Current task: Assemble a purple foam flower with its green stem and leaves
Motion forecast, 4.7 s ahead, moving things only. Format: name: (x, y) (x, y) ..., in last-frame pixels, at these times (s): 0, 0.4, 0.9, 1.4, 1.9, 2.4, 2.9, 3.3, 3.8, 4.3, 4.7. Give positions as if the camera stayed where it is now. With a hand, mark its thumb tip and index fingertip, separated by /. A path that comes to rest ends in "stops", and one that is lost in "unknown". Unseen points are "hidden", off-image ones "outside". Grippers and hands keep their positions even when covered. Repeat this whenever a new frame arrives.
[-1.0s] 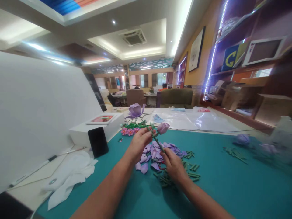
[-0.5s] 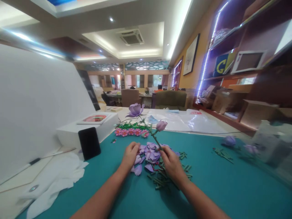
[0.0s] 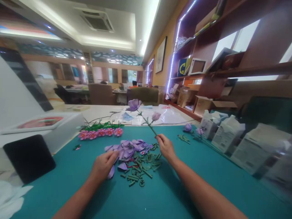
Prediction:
purple flower with green stem and bud: (146, 119) (176, 128) (199, 137) (204, 139) stops
left hand: (119, 152)/(111, 163) (120, 154)/(114, 164) (121, 156)/(114, 166) (122, 157)/(114, 167) (123, 159)/(117, 168) (124, 159)/(116, 168) (125, 161)/(117, 169) (126, 160)/(118, 169) (125, 159)/(117, 168) (124, 159)/(116, 169) (125, 161)/(117, 171)
right hand: (157, 137)/(154, 139) (189, 144)/(187, 147) (216, 157)/(214, 159) (222, 160)/(220, 162) (220, 155)/(218, 157) (220, 156)/(220, 158) (222, 155)/(222, 159) (222, 156)/(222, 157) (212, 151)/(210, 152) (183, 141)/(185, 139) (179, 141)/(181, 139)

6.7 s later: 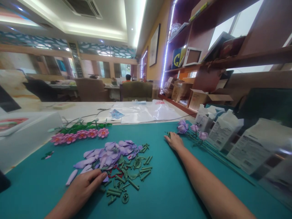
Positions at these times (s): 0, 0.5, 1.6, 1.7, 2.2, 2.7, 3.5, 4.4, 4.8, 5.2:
large pile of green stem pieces: (129, 175) (129, 175) (129, 175) (129, 175) (129, 175) (129, 175) (132, 175) (120, 186) (116, 178) (108, 189)
left hand: (107, 174)/(96, 187) (106, 175)/(95, 188) (105, 174)/(94, 187) (105, 174)/(93, 186) (105, 173)/(92, 187) (103, 171)/(91, 186) (94, 167)/(101, 164) (122, 217)/(118, 194) (122, 198)/(117, 185) (110, 174)/(107, 177)
right hand: (165, 136)/(169, 135) (162, 135)/(164, 131) (179, 140)/(175, 139) (178, 141)/(176, 140) (175, 139)/(175, 140) (172, 139)/(172, 141) (146, 142)/(145, 140) (136, 193)/(138, 156) (121, 178)/(124, 152) (143, 151)/(142, 146)

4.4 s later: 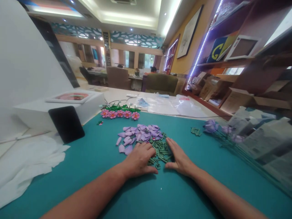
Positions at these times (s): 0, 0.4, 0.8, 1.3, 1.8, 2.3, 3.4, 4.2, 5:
large pile of green stem pieces: (160, 153) (157, 147) (151, 151) stops
small green stem connector: hidden hidden (167, 134) (171, 129) (147, 142) (144, 138) (144, 137) (146, 139) (146, 141)
left hand: (157, 175)/(153, 160) (155, 164)/(150, 154) (148, 144)/(145, 146) (146, 142)/(145, 146) (147, 145)/(149, 141) (142, 140)/(144, 139) (142, 140)/(146, 137) (143, 141)/(147, 140) (144, 142)/(147, 143)
right hand: (164, 165)/(166, 139) (152, 151)/(155, 133) (169, 137)/(167, 133) (171, 134)/(168, 132) (150, 143)/(148, 143) (157, 137)/(155, 137) (152, 135)/(152, 136) (150, 138)/(149, 139) (149, 140)/(148, 142)

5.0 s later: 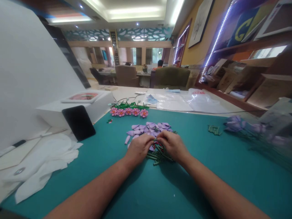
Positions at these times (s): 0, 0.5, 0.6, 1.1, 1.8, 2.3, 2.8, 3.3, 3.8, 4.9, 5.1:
right hand: (158, 139)/(157, 141) (158, 138)/(159, 141) (157, 138)/(159, 141) (159, 136)/(160, 140) (164, 151)/(163, 145) (170, 145)/(166, 143) (169, 140)/(166, 139) (169, 144)/(167, 147) (168, 144)/(167, 147) (167, 151)/(167, 153) (164, 145)/(166, 147)

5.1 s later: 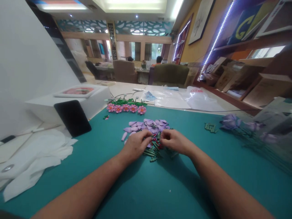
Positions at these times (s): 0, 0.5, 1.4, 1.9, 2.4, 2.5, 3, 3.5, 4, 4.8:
small green stem connector: (152, 136) (151, 133) (151, 133) (152, 134) (153, 135) (153, 135) (153, 135) (153, 135) (153, 134) (149, 129)
short green stem piece: (160, 139) (158, 133) (155, 133) (157, 131) (157, 132) (157, 132) (156, 132) (156, 132) (157, 130) (152, 125)
left hand: (151, 138)/(152, 140) (149, 136)/(151, 136) (149, 135)/(151, 138) (151, 138)/(154, 137) (151, 139)/(153, 141) (151, 139)/(153, 141) (151, 138)/(152, 143) (151, 138)/(153, 142) (152, 137)/(151, 145) (149, 133)/(151, 137)
right hand: (161, 142)/(163, 144) (159, 131)/(161, 131) (157, 135)/(155, 135) (158, 128)/(160, 128) (159, 127)/(162, 129) (159, 127)/(161, 129) (157, 129)/(161, 131) (157, 129)/(161, 128) (157, 129)/(160, 130) (160, 144)/(159, 146)

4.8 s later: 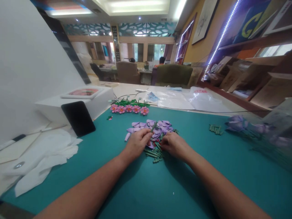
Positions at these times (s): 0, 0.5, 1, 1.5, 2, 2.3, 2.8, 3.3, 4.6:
small green stem connector: (152, 130) (154, 131) (154, 132) (155, 133) (155, 134) stops
short green stem piece: (155, 125) (157, 126) (157, 127) (158, 128) (158, 129) (158, 132) hidden hidden hidden
left hand: (152, 133)/(154, 138) (153, 135)/(153, 142) (154, 137)/(156, 137) (154, 137)/(157, 136) (155, 138)/(158, 139) (155, 138)/(157, 141) stops
right hand: (163, 145)/(162, 147) (163, 146)/(163, 149) (163, 144)/(162, 146) (161, 131)/(162, 130) (160, 130)/(162, 131) (160, 131)/(161, 132) (158, 133)/(160, 134) (158, 134)/(160, 135) (160, 132)/(160, 137)

